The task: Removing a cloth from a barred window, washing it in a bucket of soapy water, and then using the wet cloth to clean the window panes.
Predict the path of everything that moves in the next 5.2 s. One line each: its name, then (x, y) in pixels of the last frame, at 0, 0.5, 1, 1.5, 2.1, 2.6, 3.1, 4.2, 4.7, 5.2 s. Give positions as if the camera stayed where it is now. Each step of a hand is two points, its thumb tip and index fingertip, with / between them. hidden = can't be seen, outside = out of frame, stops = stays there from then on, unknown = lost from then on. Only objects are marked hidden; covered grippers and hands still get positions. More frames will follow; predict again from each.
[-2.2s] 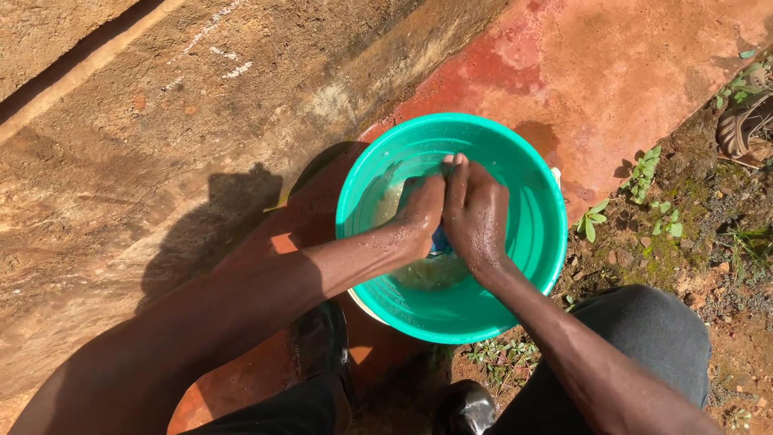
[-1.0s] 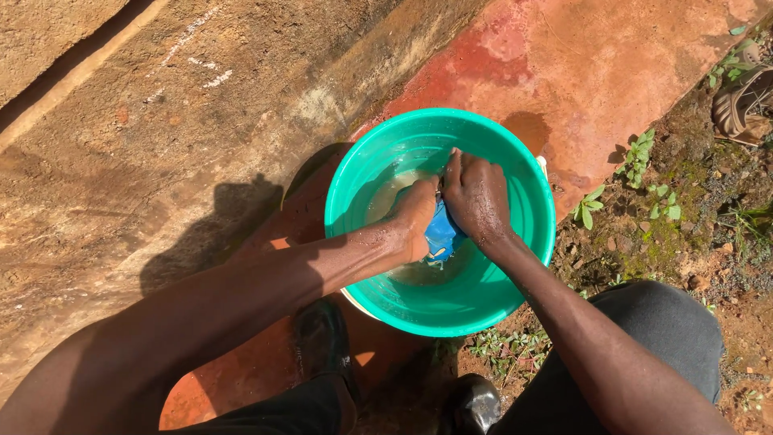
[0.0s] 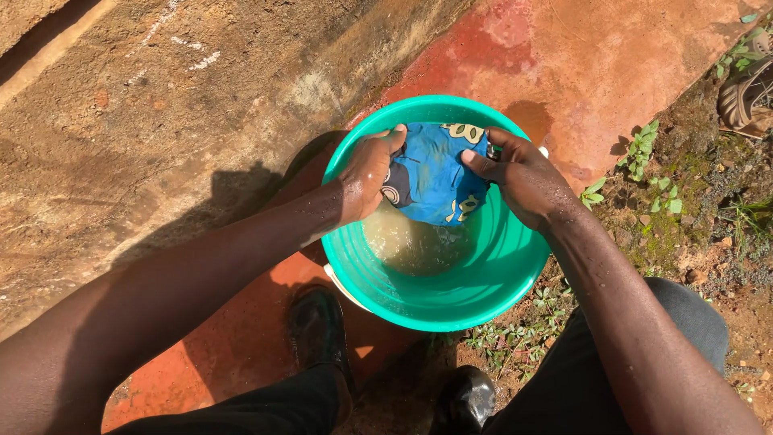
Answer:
green plastic bucket: (436, 215) (436, 215) (436, 215) (436, 215) (436, 215) (436, 215) (436, 215) (439, 197) (436, 175) (757, 209)
blue and black patterned cloth: (436, 173) (437, 199) (419, 234) (433, 219) (452, 217) (430, 225) (413, 231) (534, 59) stops
left hand: (404, 125)/(415, 133) (436, 146)/(449, 154) (421, 171)/(425, 180) (437, 172)/(433, 203) (460, 244)/(460, 204) (412, 222)/(420, 207) (415, 203)/(412, 196) (364, 197)/(320, 150) (415, 296)/(389, 306) (550, 265)/(472, 378)
right hand: (458, 162)/(451, 151) (460, 126)/(460, 166) (431, 151)/(437, 174) (456, 159)/(472, 187) (462, 176)/(473, 178) (467, 211)/(466, 206) (461, 208)/(457, 194) (520, 229)/(537, 223) (540, 262)/(506, 254) outside

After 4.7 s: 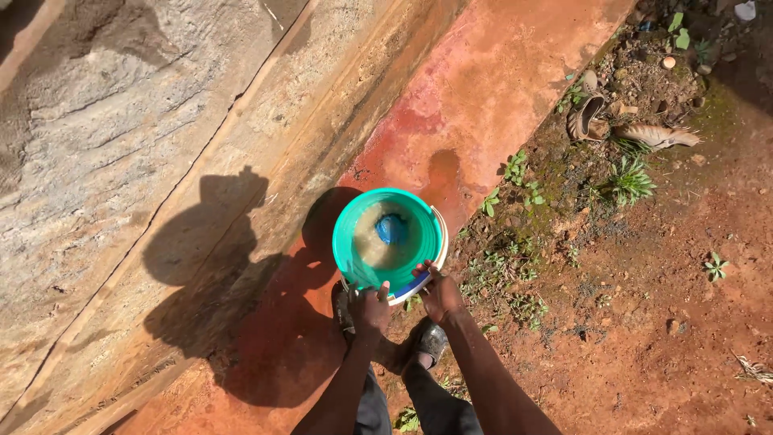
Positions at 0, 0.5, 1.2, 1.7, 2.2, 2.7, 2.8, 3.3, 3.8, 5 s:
green plastic bucket: (388, 242) (428, 269) outside outside outside outside outside outside outside outside
left hand: (389, 285)/(380, 290) (414, 276)/(399, 308) outside outside outside outside outside outside outside outside
right hand: (435, 265)/(423, 263) (478, 270)/(465, 276) outside outside outside outside outside outside outside outside

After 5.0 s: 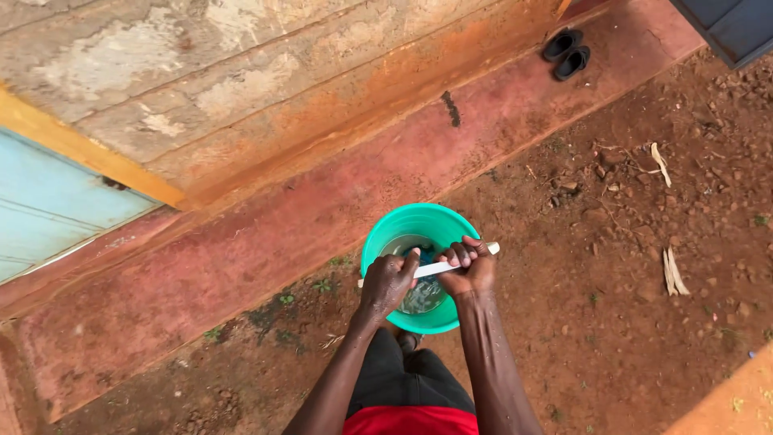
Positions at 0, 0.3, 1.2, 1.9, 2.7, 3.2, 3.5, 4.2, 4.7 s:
green plastic bucket: (423, 266) (435, 187) (413, 132) (413, 140) stops
blue and black patterned cloth: (424, 260) (424, 260) (424, 260) (424, 260) (411, 157) (413, 174) (420, 192) (413, 162) (414, 136)
left hand: (421, 253)/(413, 288) (429, 162)/(423, 193) (409, 124)/(410, 138) (418, 159)/(418, 162) (407, 163)/(402, 166) (409, 166)/(407, 171) (410, 168)/(413, 176) (412, 146)/(413, 153) (422, 143)/(423, 136)
right hand: (471, 240)/(480, 261) (470, 157)/(478, 174) (431, 119)/(438, 125) (465, 156)/(463, 161) (408, 163)/(419, 149) (416, 185)/(417, 176) (415, 197)/(418, 197) (411, 165)/(413, 161) (429, 133)/(415, 140)

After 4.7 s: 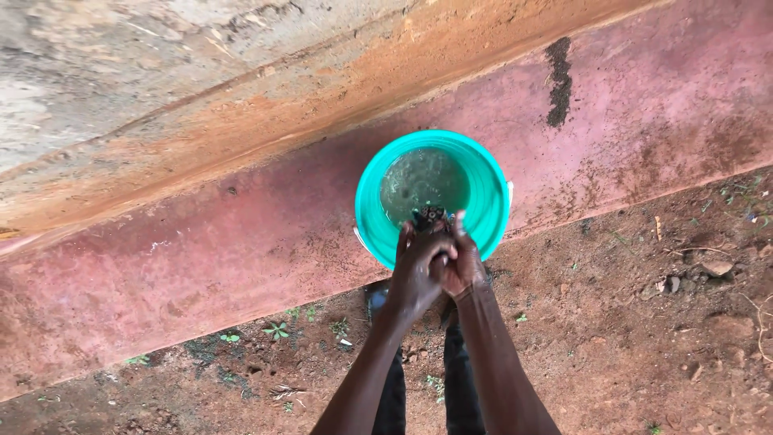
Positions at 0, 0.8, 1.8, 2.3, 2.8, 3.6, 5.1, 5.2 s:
green plastic bucket: (432, 201) (432, 201) (432, 201) (432, 201) (432, 201) (376, 256) (180, 292) (180, 292)
blue and black patterned cloth: (431, 222) (497, 285) (449, 209) (455, 221) (494, 166) (417, 195) (155, 285) (148, 310)
left hand: (444, 260)/(449, 248) (472, 249)/(471, 156) (459, 162)/(472, 150) (439, 195)/(428, 174) (365, 222)/(340, 220) (323, 289)/(336, 307) (127, 342)/(135, 336) (161, 331)/(179, 316)
right hand: (471, 216)/(435, 218) (498, 265)/(431, 217) (426, 224)/(427, 223) (439, 225)/(454, 213) (485, 169)/(495, 145) (412, 199)/(420, 196) (195, 282)/(195, 275) (192, 305)/(196, 295)

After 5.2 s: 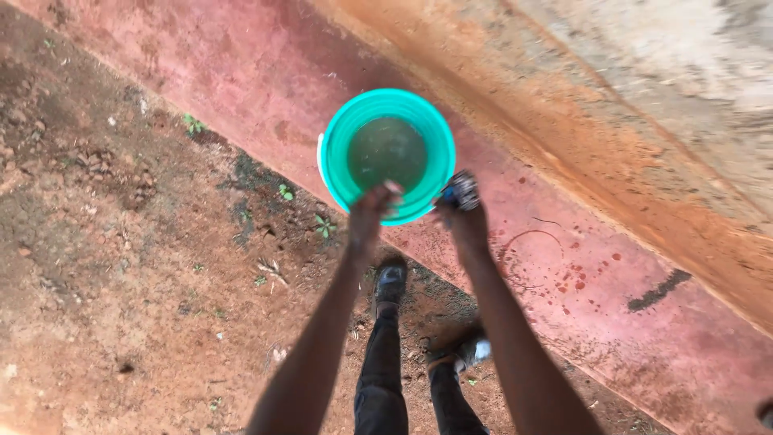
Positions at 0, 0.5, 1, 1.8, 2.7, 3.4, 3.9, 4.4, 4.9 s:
blue and black patterned cloth: (459, 193) (580, 281) outside outside outside outside outside outside hidden
left hand: (393, 191)/(398, 188) (559, 278)/(558, 253) outside/(752, 364) outside unknown
right hand: (437, 202)/(440, 198) (556, 303)/(571, 260) outside outside outside outside outside outside outside

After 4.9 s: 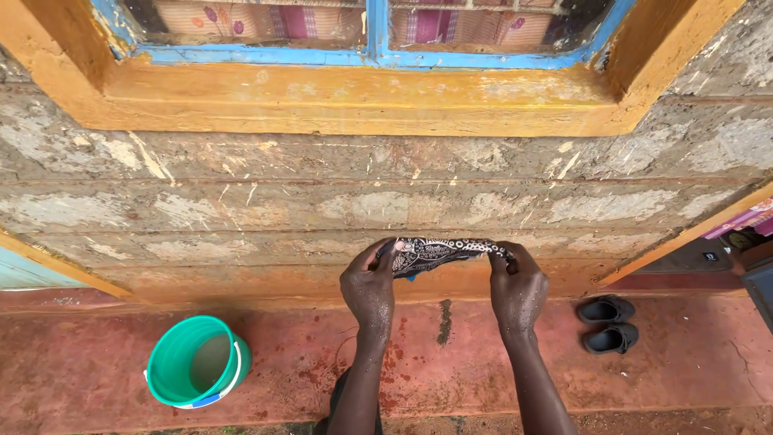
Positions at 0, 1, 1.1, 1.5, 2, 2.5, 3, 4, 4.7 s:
blue and black patterned cloth: (444, 253) outside outside outside outside outside outside outside outside
left hand: (394, 247)/(390, 238) outside outside outside outside outside outside outside outside
right hand: (493, 256)/(499, 247) outside outside outside outside outside outside outside outside

